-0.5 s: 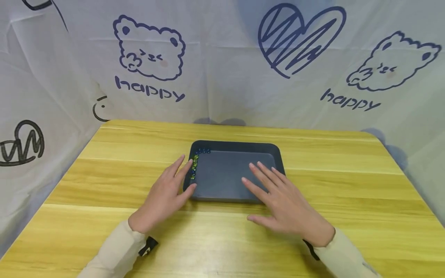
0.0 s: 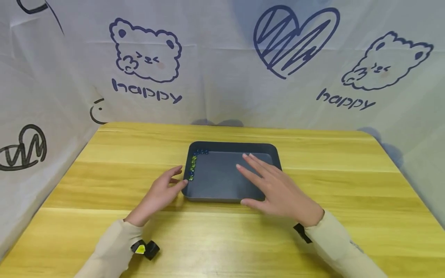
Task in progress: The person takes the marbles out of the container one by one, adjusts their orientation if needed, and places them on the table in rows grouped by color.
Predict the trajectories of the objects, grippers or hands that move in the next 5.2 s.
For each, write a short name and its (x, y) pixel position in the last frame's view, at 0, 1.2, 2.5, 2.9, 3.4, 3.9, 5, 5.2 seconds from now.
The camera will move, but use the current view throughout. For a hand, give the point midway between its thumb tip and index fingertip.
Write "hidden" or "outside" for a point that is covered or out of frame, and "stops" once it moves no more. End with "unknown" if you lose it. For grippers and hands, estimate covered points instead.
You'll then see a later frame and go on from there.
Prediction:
right hand: (237, 181) (224, 163) (204, 155) (201, 156) (200, 161) (195, 169) (193, 173) (193, 173)

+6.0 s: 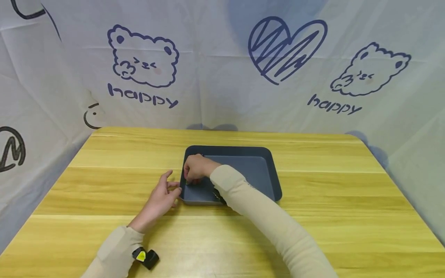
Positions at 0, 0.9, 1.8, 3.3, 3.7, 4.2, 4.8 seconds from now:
yellow-green glass marble: hidden hidden (190, 172) (207, 161) (210, 172) (210, 187) (211, 203)
right hand: (188, 179) (189, 183) (189, 171) (205, 161) (209, 173) (209, 187) (211, 201)

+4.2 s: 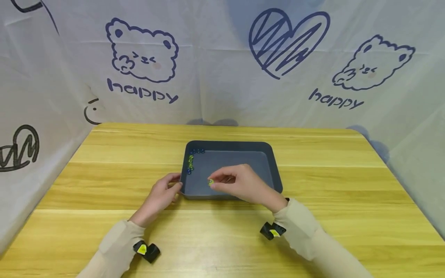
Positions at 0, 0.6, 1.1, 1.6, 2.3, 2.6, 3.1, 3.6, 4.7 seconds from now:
yellow-green glass marble: (211, 182) (212, 198) (211, 213) (208, 216) (207, 217) (207, 218) (208, 218) (208, 218) (210, 215)
right hand: (210, 182) (211, 196) (210, 212) stops

